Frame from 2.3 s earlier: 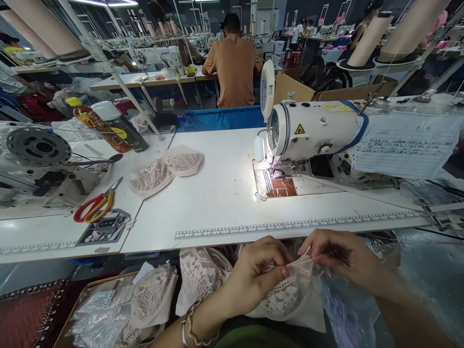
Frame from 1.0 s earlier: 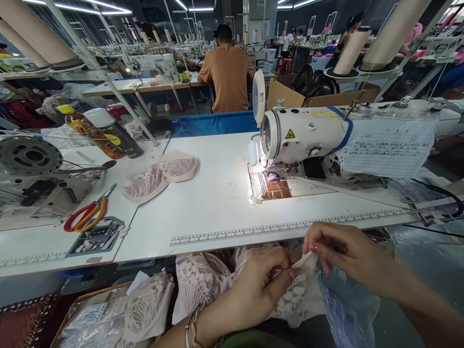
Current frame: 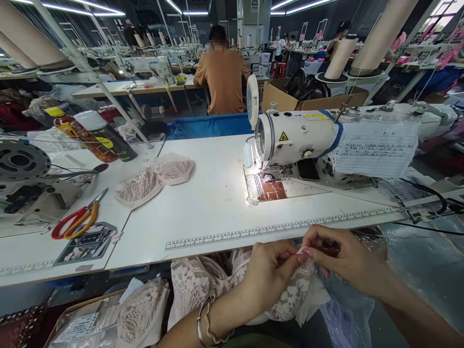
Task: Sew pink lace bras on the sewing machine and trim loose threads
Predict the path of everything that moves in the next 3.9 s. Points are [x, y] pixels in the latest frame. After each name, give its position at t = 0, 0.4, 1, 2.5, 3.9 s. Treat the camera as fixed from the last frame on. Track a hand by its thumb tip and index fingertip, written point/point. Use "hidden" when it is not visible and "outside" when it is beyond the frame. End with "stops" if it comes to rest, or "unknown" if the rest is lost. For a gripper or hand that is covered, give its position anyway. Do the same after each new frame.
pink lace bra: [272, 300] [270, 298] [268, 300] [272, 299] [258, 288]
black thread snips: [330, 247] [337, 235] hidden hidden [367, 250]
left hand: [309, 255]/[302, 267] [308, 248]/[299, 264] [308, 251]/[303, 265] [301, 251]/[285, 247] [255, 265]/[243, 261]
right hand: [300, 247]/[307, 259] [314, 230]/[312, 252] [297, 247]/[300, 250] [299, 238]/[299, 251] [332, 238]/[335, 242]

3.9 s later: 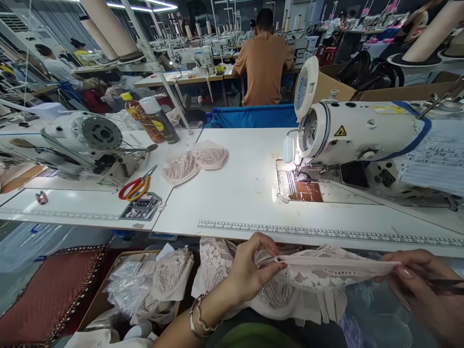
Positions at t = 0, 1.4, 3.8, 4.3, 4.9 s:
pink lace bra: [286, 285] [309, 286] [263, 275] [236, 271] [236, 271]
pink lace bra: [195, 160] [195, 160] [195, 160] [190, 162] [289, 217]
black thread snips: [444, 286] [462, 299] [301, 272] hidden hidden
left hand: [287, 262]/[273, 255] [337, 292]/[340, 254] [234, 266]/[232, 269] [189, 172]/[186, 169] [249, 195]/[267, 188]
right hand: [388, 258]/[390, 264] [391, 281]/[403, 298] [296, 273]/[294, 278] unknown

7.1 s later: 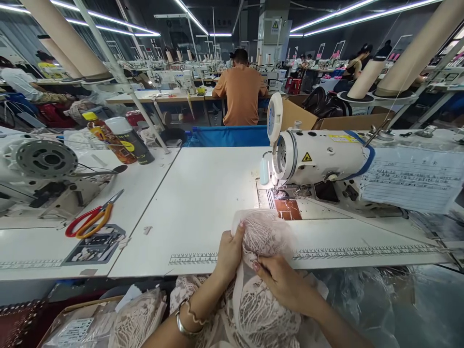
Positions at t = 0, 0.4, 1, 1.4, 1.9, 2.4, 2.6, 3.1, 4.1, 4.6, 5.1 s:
pink lace bra: [260, 271] [245, 268] [261, 249] [294, 236] [285, 236] [286, 233] [287, 237] [285, 236] [287, 238] [282, 226] [278, 227]
black thread snips: hidden [249, 263] [279, 247] [304, 218] [289, 211] [288, 206] [287, 208] [279, 212] [287, 212] [280, 208] [291, 230]
left hand: [247, 218]/[244, 238] [234, 218]/[235, 237] [210, 195]/[199, 178] [283, 244]/[287, 226] [275, 240]/[278, 224] [277, 216]/[276, 208] [282, 225]/[275, 206] [282, 225]/[277, 203] [278, 221]/[280, 214] [268, 210]/[272, 214] [275, 220]/[275, 218]
right hand: [252, 262]/[269, 278] [243, 259]/[256, 273] [271, 245]/[271, 254] [303, 223]/[311, 229] [288, 208]/[288, 210] [282, 204]/[288, 210] [284, 205]/[286, 210] [287, 205]/[275, 201] [289, 210]/[282, 206] [289, 204]/[277, 204] [288, 222]/[292, 230]

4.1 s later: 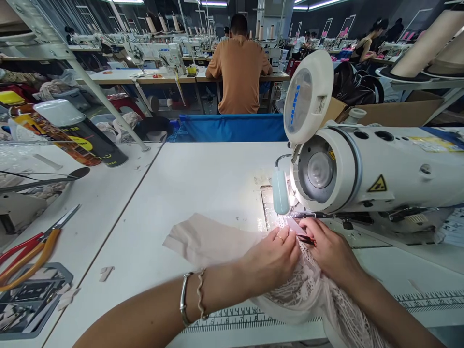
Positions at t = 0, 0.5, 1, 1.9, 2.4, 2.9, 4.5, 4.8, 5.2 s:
pink lace bra: [310, 285] [302, 264] [297, 268] [299, 253] [298, 250] [301, 250] [295, 237] [292, 233] [291, 229]
black thread snips: [306, 240] [295, 231] [316, 270] [312, 244] [313, 239] hidden hidden [315, 240] [313, 236]
left hand: [296, 256]/[296, 241] [281, 238]/[285, 240] [293, 255]/[291, 248] [296, 256]/[288, 234] [296, 253]/[288, 228] [295, 249]/[287, 232] [271, 232]/[282, 230] [274, 227]/[280, 226] [273, 217]/[279, 220]
right hand: [310, 236]/[298, 229] [309, 228]/[292, 225] [312, 261]/[315, 268] [321, 241]/[292, 223] [317, 234]/[290, 221] unknown

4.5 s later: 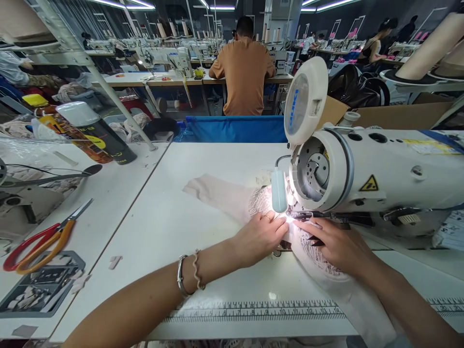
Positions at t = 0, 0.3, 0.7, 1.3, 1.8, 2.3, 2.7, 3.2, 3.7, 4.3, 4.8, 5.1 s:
black thread snips: hidden [314, 241] [313, 236] [314, 225] [317, 222] [317, 222] [322, 224] [322, 223] [323, 225] [314, 222] [314, 236] [313, 237]
left hand: [271, 231]/[281, 229] [274, 226]/[280, 226] [273, 216]/[279, 220] [299, 257]/[287, 232] [285, 246]/[289, 226] [286, 249]/[294, 231] [287, 250]/[294, 231] [288, 249]/[295, 231] [288, 249]/[296, 231] [288, 250]/[295, 232] [287, 245]/[290, 225] [283, 242]/[288, 224]

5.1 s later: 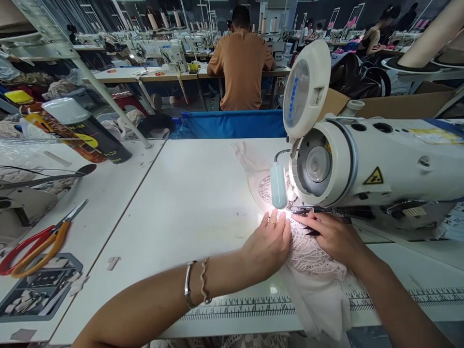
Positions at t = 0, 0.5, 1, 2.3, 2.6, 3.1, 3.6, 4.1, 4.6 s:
pink lace bra: [297, 235] [292, 235] [289, 232] [285, 234] [277, 229] [273, 228] [269, 217] [271, 218] [275, 223]
black thread snips: [313, 232] [309, 231] [308, 231] [314, 240] [314, 239] [315, 241] [315, 241] [320, 246] [324, 256]
left hand: [284, 238]/[288, 219] [276, 227]/[286, 215] [273, 221]/[287, 214] [291, 237]/[290, 235] [283, 222]/[278, 228] [279, 221]/[284, 222] [278, 236]/[283, 252] [287, 236]/[293, 242] [276, 228]/[287, 230]
right hand: [323, 231]/[292, 217] [319, 229]/[293, 217] [320, 229]/[294, 216] [324, 229]/[299, 230] [322, 229]/[291, 223] [325, 232]/[292, 225] [314, 229]/[295, 232] [310, 230]/[295, 236] [308, 242]/[305, 261]

